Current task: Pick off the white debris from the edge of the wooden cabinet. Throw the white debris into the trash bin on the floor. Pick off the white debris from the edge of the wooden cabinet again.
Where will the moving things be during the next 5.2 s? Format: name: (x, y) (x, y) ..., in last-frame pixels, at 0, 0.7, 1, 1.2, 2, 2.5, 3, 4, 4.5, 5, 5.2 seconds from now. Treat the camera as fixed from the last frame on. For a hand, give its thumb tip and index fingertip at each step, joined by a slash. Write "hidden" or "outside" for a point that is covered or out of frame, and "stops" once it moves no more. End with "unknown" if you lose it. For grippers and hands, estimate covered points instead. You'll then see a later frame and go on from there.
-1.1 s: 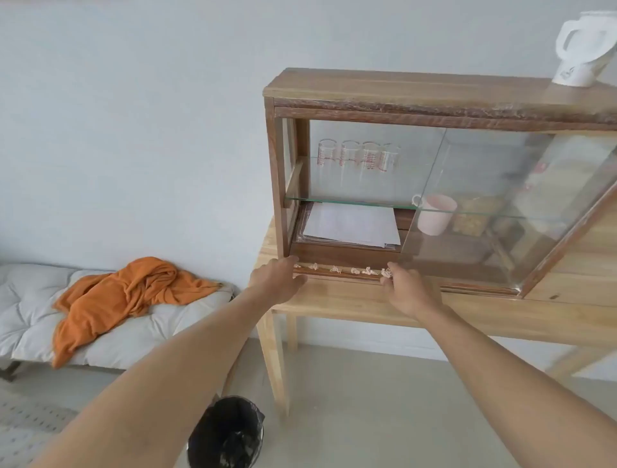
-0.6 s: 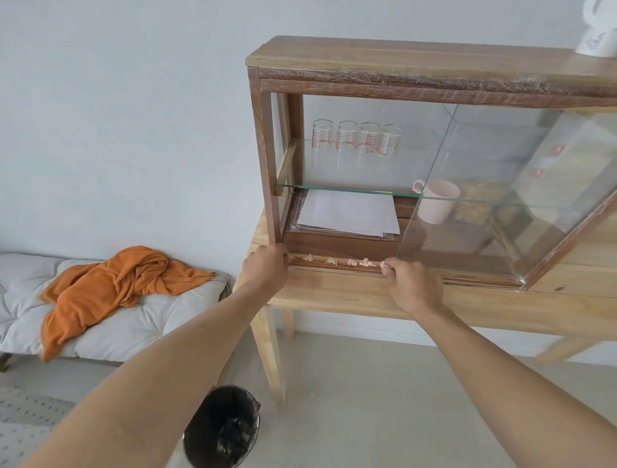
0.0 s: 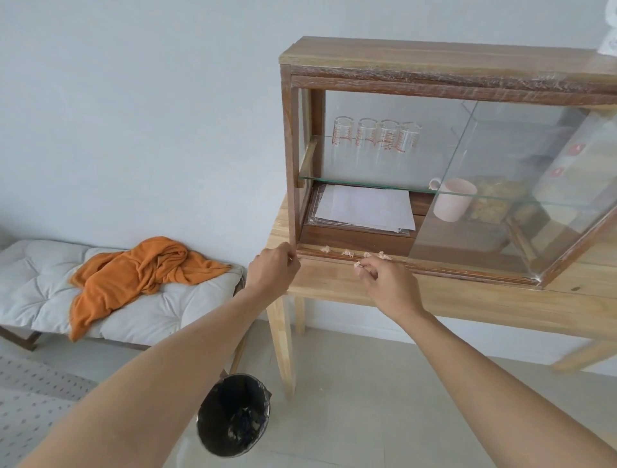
small white debris piece: (250, 311) (184, 383) (199, 411) hidden hidden hidden hidden hidden hidden hidden hidden
small white debris piece: (358, 264) (222, 369) (222, 399) hidden hidden hidden hidden hidden hidden hidden hidden
clump of white debris bits: (326, 250) (326, 250) (326, 250) (326, 250) (326, 250) (324, 249) (330, 249) (341, 250) (269, 318) (200, 383) (202, 400)
clump of white debris bits: (383, 256) (383, 256) (383, 256) (383, 256) (383, 256) (383, 256) (377, 252) (367, 250) (297, 285) (233, 368) (231, 386)
left hand: (293, 256)/(292, 259) (179, 383)/(180, 388) (190, 414)/(195, 409) (193, 417)/(193, 407) (236, 272)/(234, 254) (323, 251)/(323, 253) (325, 245)/(324, 248) (334, 248)/(336, 250) (258, 291)/(261, 292) (192, 385)/(197, 386) (197, 403)/(199, 404)
right hand: (359, 266)/(358, 267) (221, 367)/(224, 369) (221, 396)/(225, 394) (226, 398)/(229, 387) (295, 278)/(300, 267) (386, 258)/(388, 249) (383, 252)/(381, 255) (370, 247)/(374, 250) (296, 285)/(301, 289) (231, 365)/(237, 367) (228, 383)/(234, 383)

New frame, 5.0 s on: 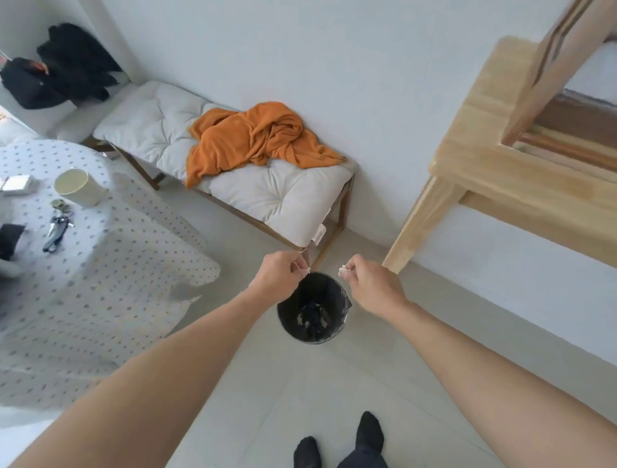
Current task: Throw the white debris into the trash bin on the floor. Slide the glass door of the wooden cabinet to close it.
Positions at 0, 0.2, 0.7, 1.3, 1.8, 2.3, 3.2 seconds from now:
clump of white debris bits: (307, 271) (297, 287) hidden hidden hidden hidden hidden
clump of white debris bits: (343, 269) (327, 285) hidden hidden hidden hidden hidden
left hand: (300, 271)/(306, 273) (293, 288)/(295, 289) (284, 269)/(287, 253) (504, 88)/(499, 43) outside outside (607, 96)/outside
right hand: (346, 265)/(350, 270) (328, 281)/(333, 283) (338, 267)/(343, 254) outside outside outside outside

